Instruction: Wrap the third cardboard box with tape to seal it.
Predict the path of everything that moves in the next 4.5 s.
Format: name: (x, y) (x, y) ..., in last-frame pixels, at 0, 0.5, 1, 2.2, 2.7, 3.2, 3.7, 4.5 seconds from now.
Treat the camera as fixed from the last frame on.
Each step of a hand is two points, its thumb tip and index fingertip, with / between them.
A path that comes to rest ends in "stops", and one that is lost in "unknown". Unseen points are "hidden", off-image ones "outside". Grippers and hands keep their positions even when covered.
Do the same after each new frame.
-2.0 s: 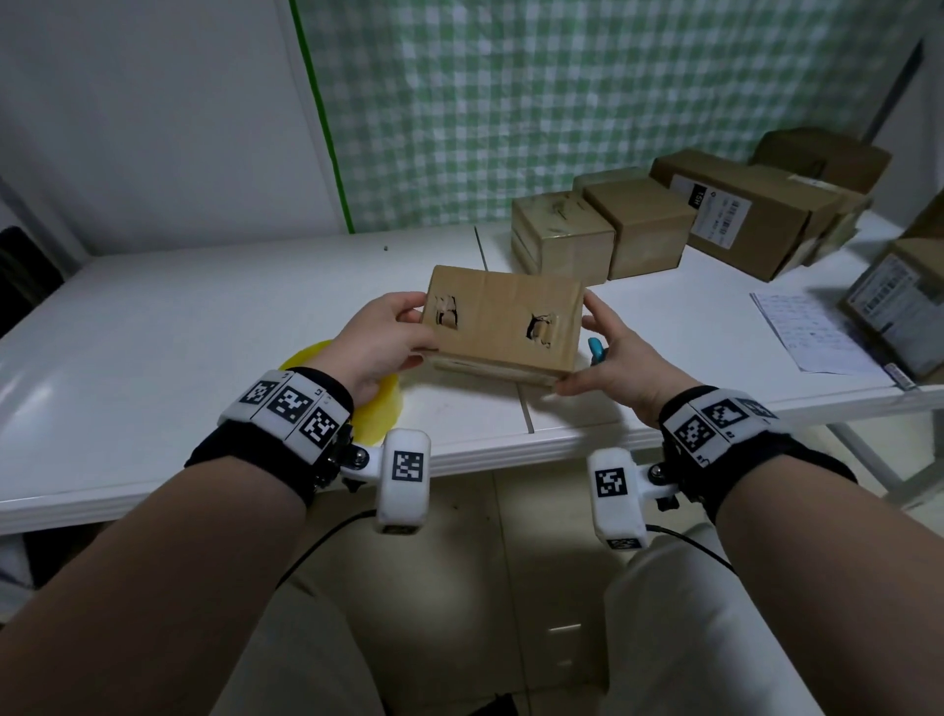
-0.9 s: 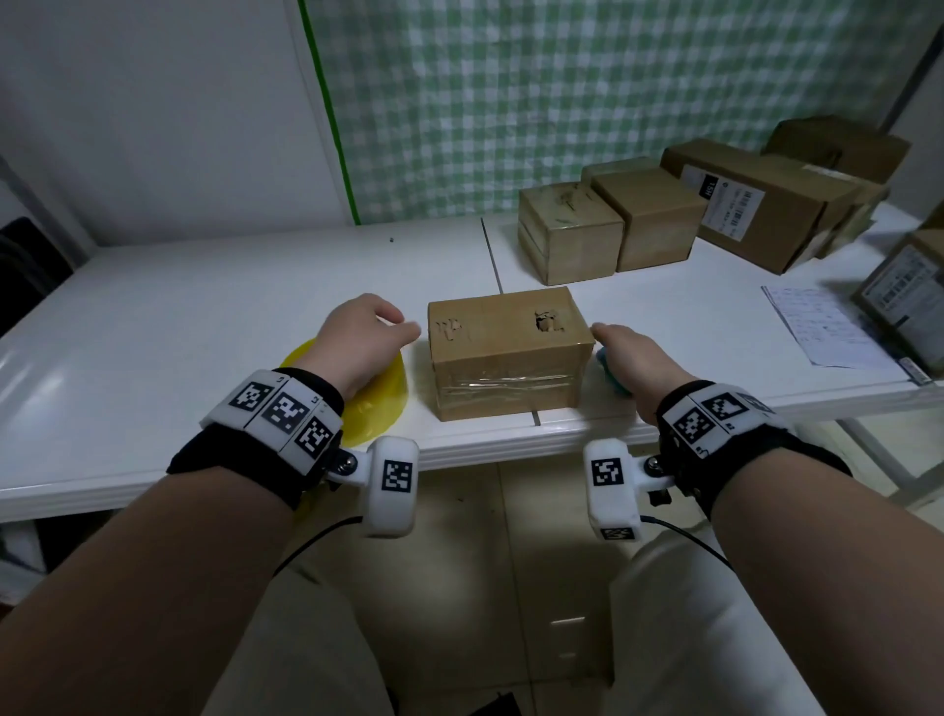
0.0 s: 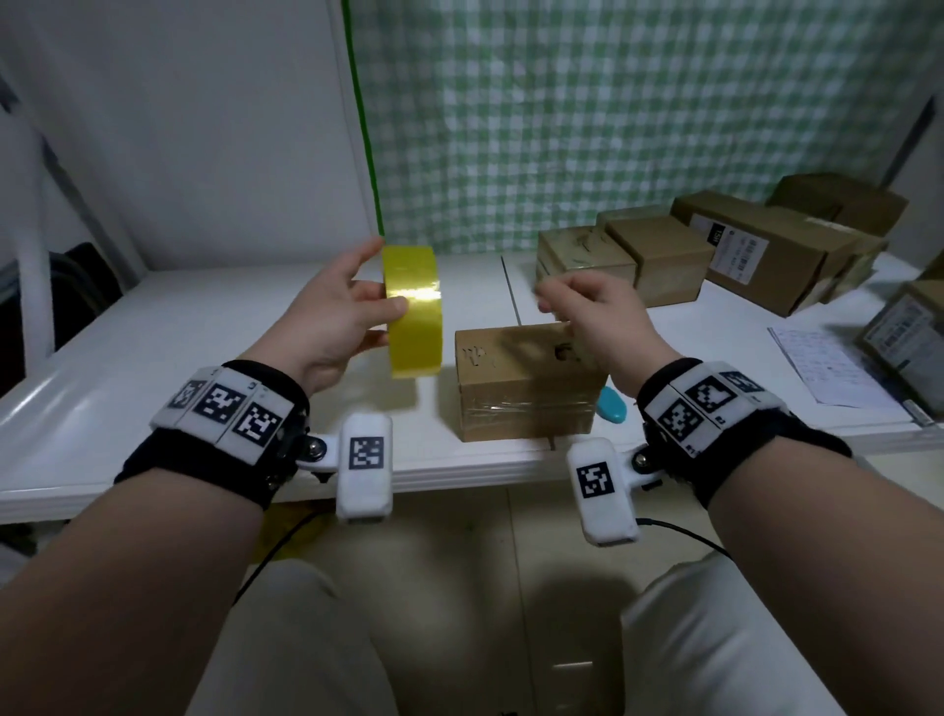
yellow tape roll: (411, 310) (526, 295) (535, 302) (544, 315) (543, 317) (565, 300) (571, 260) (569, 269)
left hand: (406, 305)/(384, 240) (500, 358)/(502, 216) (515, 329)/(506, 218) (559, 339)/(507, 234) (563, 348)/(517, 241) (535, 268)/(520, 214) (516, 260)/(518, 228) (509, 241)/(526, 228)
right hand: (543, 278)/(533, 290) (553, 220)/(538, 278) (537, 272)/(538, 290) (551, 266)/(541, 280) (560, 300)/(538, 290) (547, 296)/(537, 283) (534, 287)/(548, 241) (536, 289)/(550, 255)

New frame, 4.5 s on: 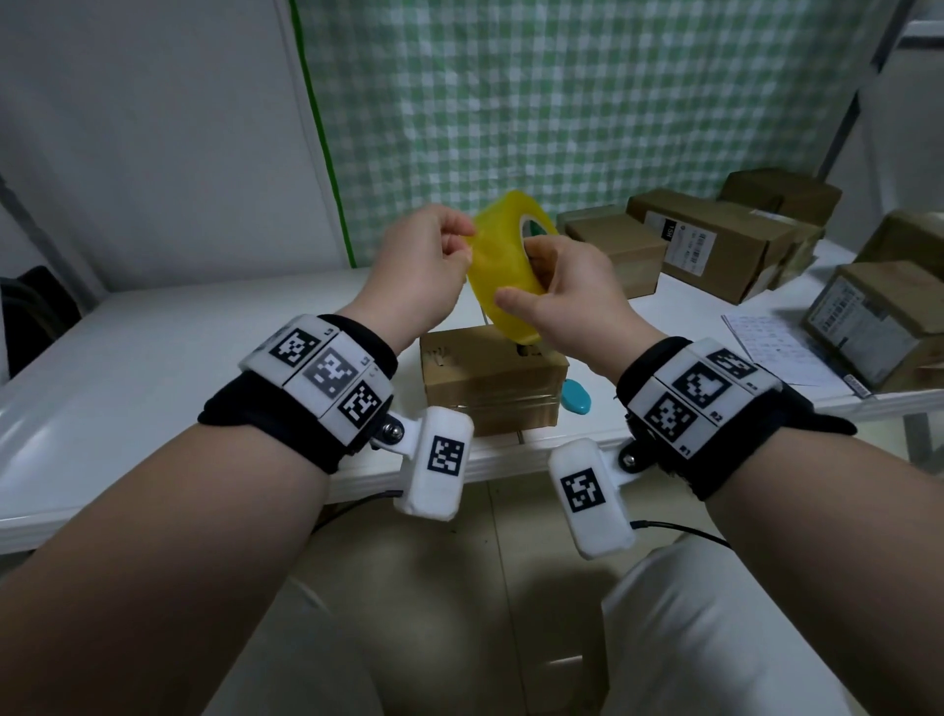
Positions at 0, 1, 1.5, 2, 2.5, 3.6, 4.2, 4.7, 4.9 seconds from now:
yellow tape roll: (513, 266) (525, 276) (508, 269) (541, 266) (552, 254) (584, 325) (578, 321) (573, 315) (577, 310)
left hand: (462, 243)/(477, 230) (490, 237)/(479, 216) (445, 213)/(451, 220) (464, 260)/(470, 274) (445, 282)/(447, 268) (375, 330)/(382, 331) (372, 335)/(374, 346) (373, 342)/(376, 361) (380, 348)/(382, 367)
right hand: (489, 287)/(502, 255) (497, 267)/(515, 248) (515, 300)/(541, 238) (566, 242)/(593, 184) (593, 240)/(592, 165) (584, 267)/(534, 255) (557, 275)/(523, 268) (546, 281)/(511, 276) (540, 286)/(510, 285)

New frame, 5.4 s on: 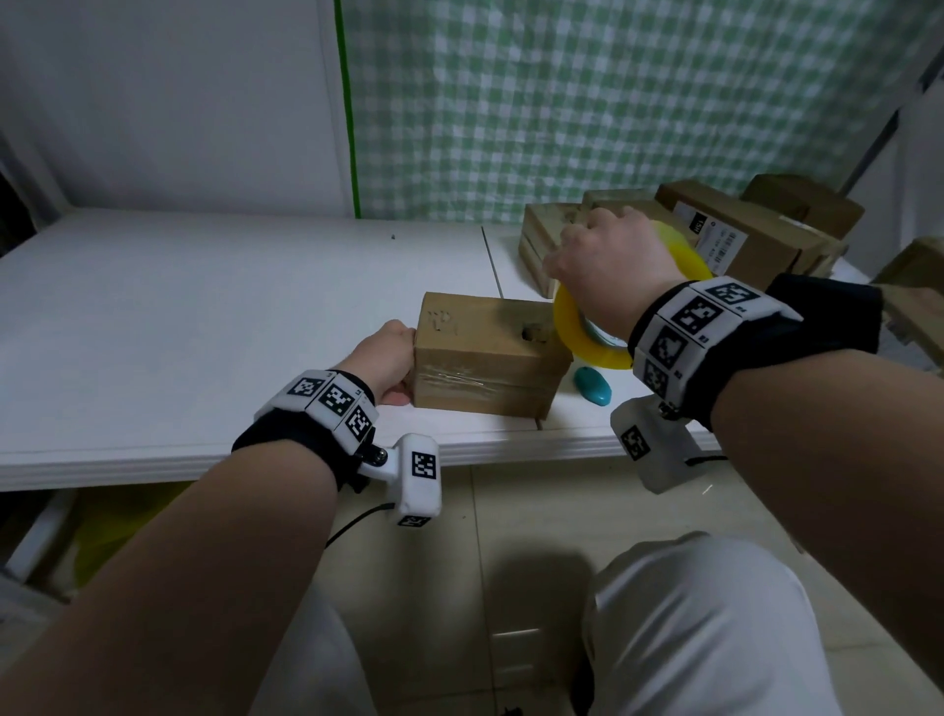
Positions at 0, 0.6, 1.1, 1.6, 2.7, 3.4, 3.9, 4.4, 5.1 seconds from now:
small brown cardboard box: (488, 354) (488, 354) (489, 354) (490, 353) (491, 352) (490, 349) (429, 348) (429, 347) (450, 346)
yellow tape roll: (625, 295) (624, 296) (628, 297) (630, 299) (627, 296) (610, 294) (552, 295) (598, 326) (594, 339)
left hand: (421, 346)/(428, 355) (465, 335)/(447, 323) (485, 329)/(420, 298) (474, 333)/(410, 282) (559, 365)/(518, 302) (587, 373)/(531, 314) (503, 368)/(487, 337) (493, 373)/(468, 282) (518, 390)/(525, 285)
right hand: (583, 270)/(555, 265) (580, 271)/(558, 267) (581, 270)/(559, 266) (583, 269)/(555, 265) (575, 270)/(562, 273) (619, 268)/(618, 216) (548, 265)/(585, 216) (608, 313)/(606, 244) (608, 317)/(599, 253)

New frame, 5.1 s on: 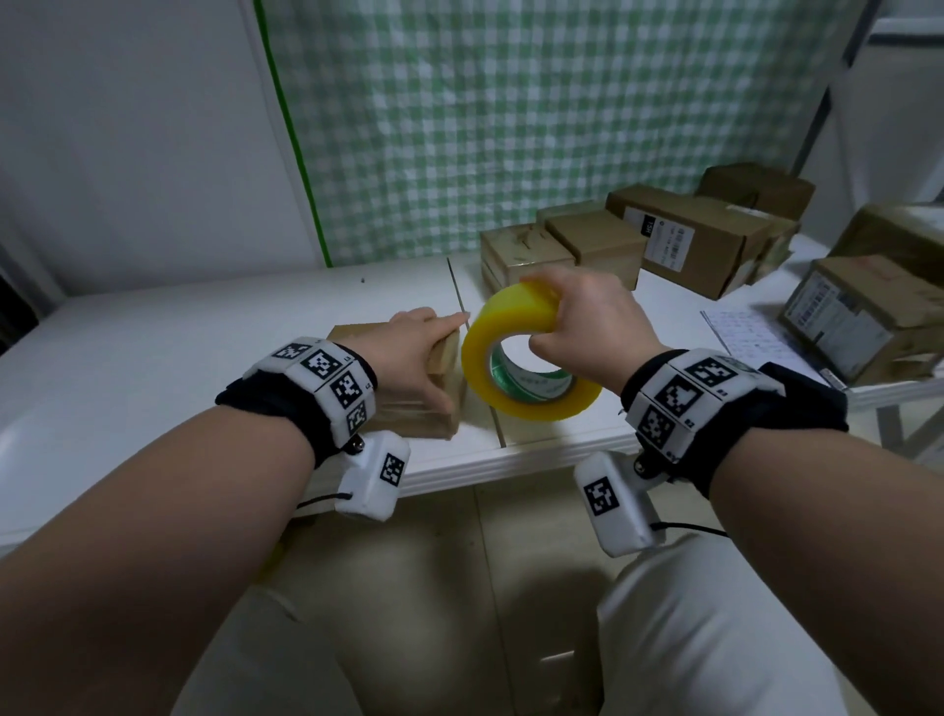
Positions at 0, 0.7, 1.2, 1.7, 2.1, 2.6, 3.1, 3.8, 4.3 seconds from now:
small brown cardboard box: (401, 378) (386, 385) (387, 382) (390, 373) (388, 375) (395, 376) (408, 410) (409, 395) (413, 393)
yellow tape roll: (531, 353) (394, 249) (413, 245) (510, 271) (511, 317) (503, 296) (356, 317) (482, 292) (557, 362)
left hand: (468, 411)/(470, 310) (410, 337)/(408, 301) (409, 336)/(389, 293) (405, 339)/(395, 297) (402, 336)/(393, 294) (446, 371)/(435, 281) (380, 412)/(387, 370) (388, 393)/(373, 346) (388, 400)/(377, 345)
right hand: (538, 330)/(523, 272) (400, 240)/(433, 183) (444, 233)/(448, 178) (532, 250)/(524, 200) (535, 304)/(525, 261) (520, 272)/(514, 215) (355, 315)/(360, 226) (498, 274)/(465, 209) (569, 334)/(518, 294)

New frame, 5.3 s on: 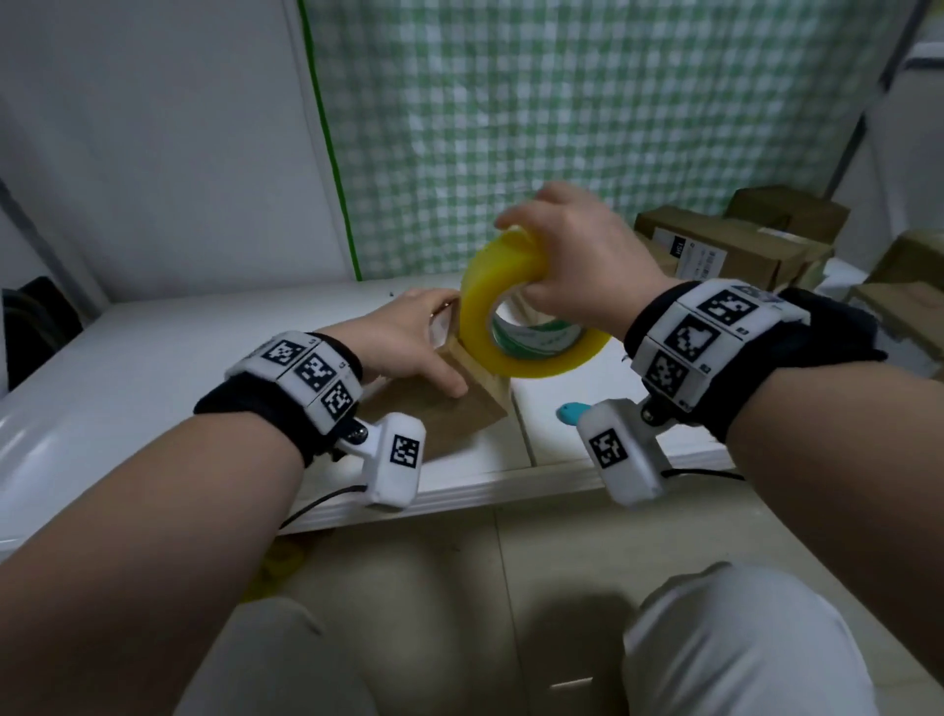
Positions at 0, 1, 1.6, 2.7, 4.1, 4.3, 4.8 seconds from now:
small brown cardboard box: (440, 396) (361, 412) (364, 404) (436, 403) (422, 421) stops
yellow tape roll: (531, 306) (376, 271) (484, 324) (506, 300) (499, 335) (523, 338) (573, 398)
left hand: (475, 394)/(470, 304) (358, 377)/(350, 329) (365, 386)/(355, 329) (448, 392)/(449, 295) (390, 422)/(391, 361) stops
right hand: (522, 279)/(496, 220) (398, 253)/(392, 194) (495, 307)/(483, 256) (520, 276)/(515, 201) (504, 322)/(454, 259) (523, 322)/(468, 266) (575, 366)/(511, 328)

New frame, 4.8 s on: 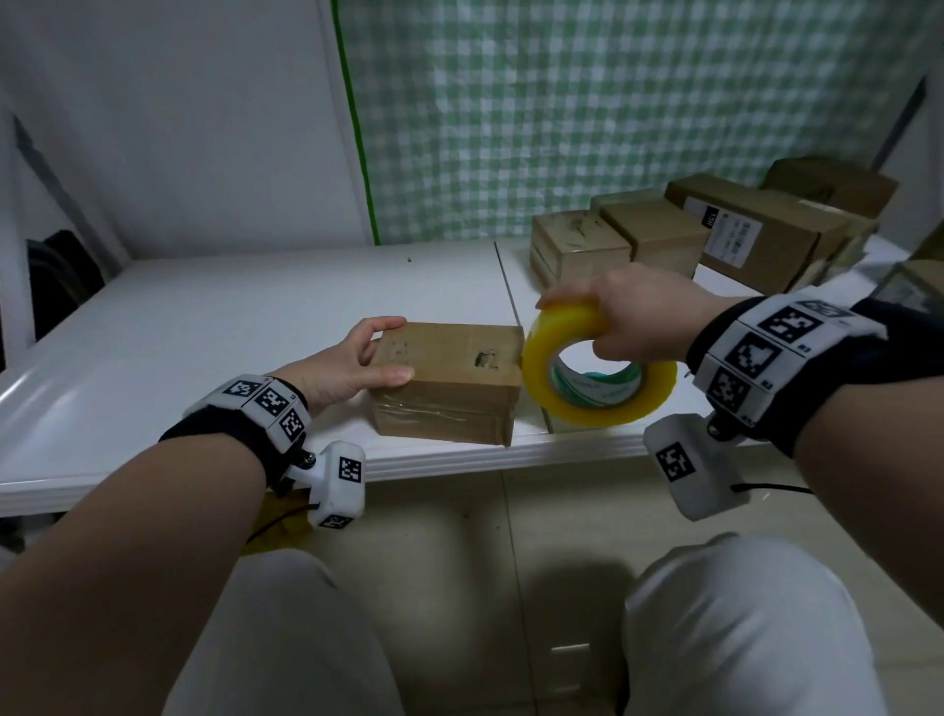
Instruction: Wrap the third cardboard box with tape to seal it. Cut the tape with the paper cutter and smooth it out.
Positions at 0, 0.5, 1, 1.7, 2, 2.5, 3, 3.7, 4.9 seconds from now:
small brown cardboard box: (447, 381) (448, 381) (459, 366) (481, 365) (485, 361) stops
yellow tape roll: (597, 365) (595, 395) (561, 432) (566, 505) (542, 516) (506, 504) (494, 500) (484, 503) (476, 505)
small teal paper cutter: (598, 384) (598, 384) (598, 384) (598, 384) (598, 384) (598, 384) (591, 389) (581, 396) (487, 390)
left hand: (419, 381)/(412, 324) (418, 378)/(413, 323) (480, 348)/(469, 317) (521, 378)/(494, 316) (517, 378)/(501, 315) (476, 406)/(466, 437) (488, 438)/(492, 433) (489, 440)/(491, 441) (477, 426)/(480, 430)
right hand: (602, 332)/(536, 291) (591, 364)/(534, 326) (536, 400)/(524, 352) (528, 417)/(551, 437) (516, 432)/(536, 456) (496, 435)/(490, 453) (551, 394)/(551, 408) (589, 381)/(580, 368) (480, 395)/(470, 379)

